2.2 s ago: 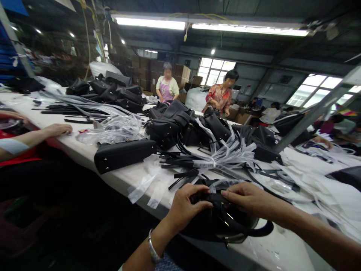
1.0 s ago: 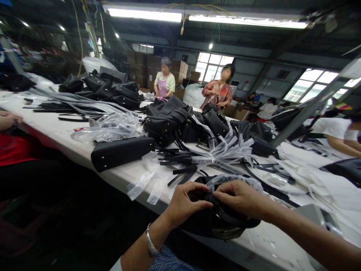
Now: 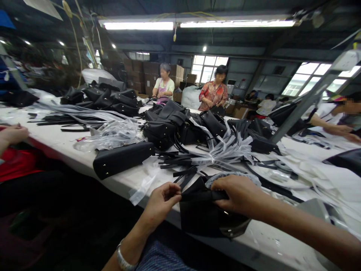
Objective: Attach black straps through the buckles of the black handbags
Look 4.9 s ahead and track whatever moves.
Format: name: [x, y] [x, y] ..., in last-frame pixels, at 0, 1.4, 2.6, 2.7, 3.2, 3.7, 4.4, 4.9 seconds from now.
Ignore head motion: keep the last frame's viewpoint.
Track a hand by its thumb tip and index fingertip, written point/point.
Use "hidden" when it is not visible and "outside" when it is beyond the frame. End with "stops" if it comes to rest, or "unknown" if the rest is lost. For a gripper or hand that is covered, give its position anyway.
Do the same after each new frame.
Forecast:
black handbag with gold zipper: [212, 212] [217, 206] [220, 204] [221, 204] [222, 207] [228, 213] [247, 216] [261, 225]
long clear plastic handle sleeve: [234, 178] [249, 172] [249, 172] [249, 172] [249, 172] [249, 172] [250, 168] [258, 173]
left hand: [182, 198]/[180, 192] [194, 196]/[194, 193] [200, 197]/[196, 192] [200, 197]/[196, 194] [200, 198]/[197, 198] [220, 168]/[221, 166] [228, 174]/[228, 181] [256, 199]/[246, 192]
right hand: [220, 201]/[216, 198] [201, 193]/[200, 194] [203, 197]/[203, 193] [203, 197]/[202, 193] [203, 197]/[200, 191] [234, 168]/[223, 167] [268, 168]/[258, 165] [289, 170]/[267, 163]

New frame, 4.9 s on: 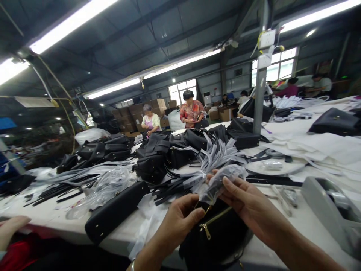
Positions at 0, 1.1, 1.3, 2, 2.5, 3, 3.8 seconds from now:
black handbag with gold zipper: [217, 236] [217, 241] [218, 241] [218, 233] [216, 232] [214, 233] [216, 225]
long clear plastic handle sleeve: [223, 179] [225, 183] [228, 184] [225, 186] [219, 180] [211, 183] [212, 174]
left hand: [206, 211]/[210, 205] [210, 206]/[210, 210] [209, 207]/[204, 194] [200, 212]/[206, 209] [187, 215]/[193, 215] [186, 218]/[183, 199] [194, 198]/[192, 195]
right hand: [225, 174]/[215, 171] [218, 189]/[210, 184] [215, 196]/[208, 189] [192, 219]/[187, 209] [196, 212]/[191, 197] [210, 191]/[204, 192] [229, 179]/[235, 149]

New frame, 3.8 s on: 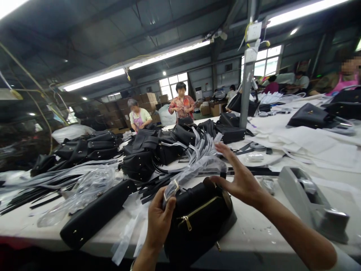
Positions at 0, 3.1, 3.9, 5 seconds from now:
black handbag with gold zipper: [199, 220] [216, 216] stops
long clear plastic handle sleeve: [195, 170] [208, 179] stops
small clear plastic sleeve: hidden [142, 269] outside hidden
left hand: [174, 195]/[174, 192] [142, 239]/[150, 245] [166, 264]/[169, 269] [179, 193]/[178, 187]
right hand: [211, 174]/[217, 143] [175, 267]/[172, 254] outside unknown

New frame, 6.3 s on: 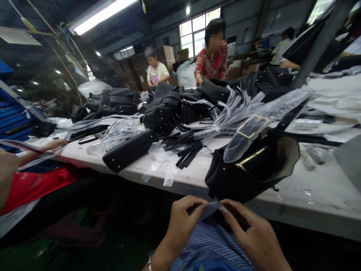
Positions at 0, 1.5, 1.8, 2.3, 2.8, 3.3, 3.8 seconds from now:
black handbag with gold zipper: [251, 167] [244, 173] [247, 170] [248, 171] [248, 169] [254, 166] [253, 166]
small clear plastic sleeve: [210, 209] [181, 228] [185, 228] [185, 227] [184, 226] [208, 191] [211, 187]
left hand: [206, 204]/[209, 206] [186, 218]/[183, 220] [189, 218]/[184, 219] [191, 219]/[186, 207] [191, 214]/[188, 203] [213, 178]/[214, 181] [210, 178]/[213, 180]
right hand: [222, 211]/[219, 203] [209, 187]/[212, 200] [209, 189]/[211, 200] [208, 188]/[212, 201] [206, 190]/[210, 203] [222, 185]/[220, 203] [217, 178]/[217, 187]

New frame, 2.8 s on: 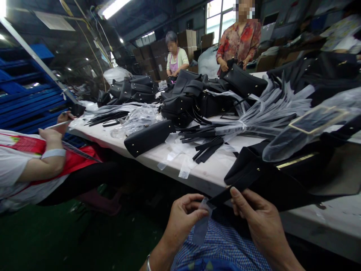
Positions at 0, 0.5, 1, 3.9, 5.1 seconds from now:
black handbag with gold zipper: [288, 177] [301, 175] [297, 174] [286, 181] [299, 183]
small clear plastic sleeve: [201, 221] [233, 193] [236, 188] [238, 188] [248, 201]
left hand: [210, 212]/[205, 200] [243, 181]/[242, 184] [238, 179]/[240, 181] [246, 197]/[234, 188] [250, 204]/[249, 218]
right hand: [231, 191]/[232, 206] [252, 190]/[246, 208] [245, 180]/[242, 190] outside [248, 198]/[236, 195]

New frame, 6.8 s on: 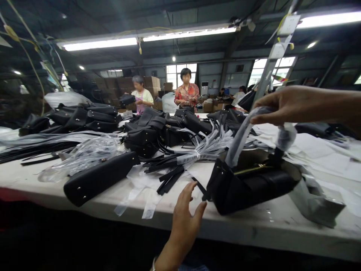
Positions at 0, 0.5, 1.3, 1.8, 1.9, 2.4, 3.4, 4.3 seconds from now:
black handbag with gold zipper: [253, 183] [238, 193] [241, 190] [242, 187] [242, 187] [245, 189] [244, 185] [241, 186]
long clear plastic handle sleeve: [251, 124] [258, 152] stops
small clear plastic sleeve: hidden hidden hidden [211, 227] [212, 228] [203, 237] [229, 221] [231, 217]
left hand: [204, 203]/[198, 185] [223, 218]/[221, 208] [193, 172]/[196, 173] [218, 223]/[214, 228] [219, 226]/[217, 224] [206, 239]/[203, 238] [233, 204]/[234, 209] [233, 203]/[233, 206]
right hand: [265, 99]/[256, 123] [254, 200]/[254, 197] [228, 219]/[231, 235] [219, 222]/[215, 225] [218, 221]/[217, 231] [228, 218]/[220, 215] [243, 209]/[238, 222] [236, 199]/[239, 216]

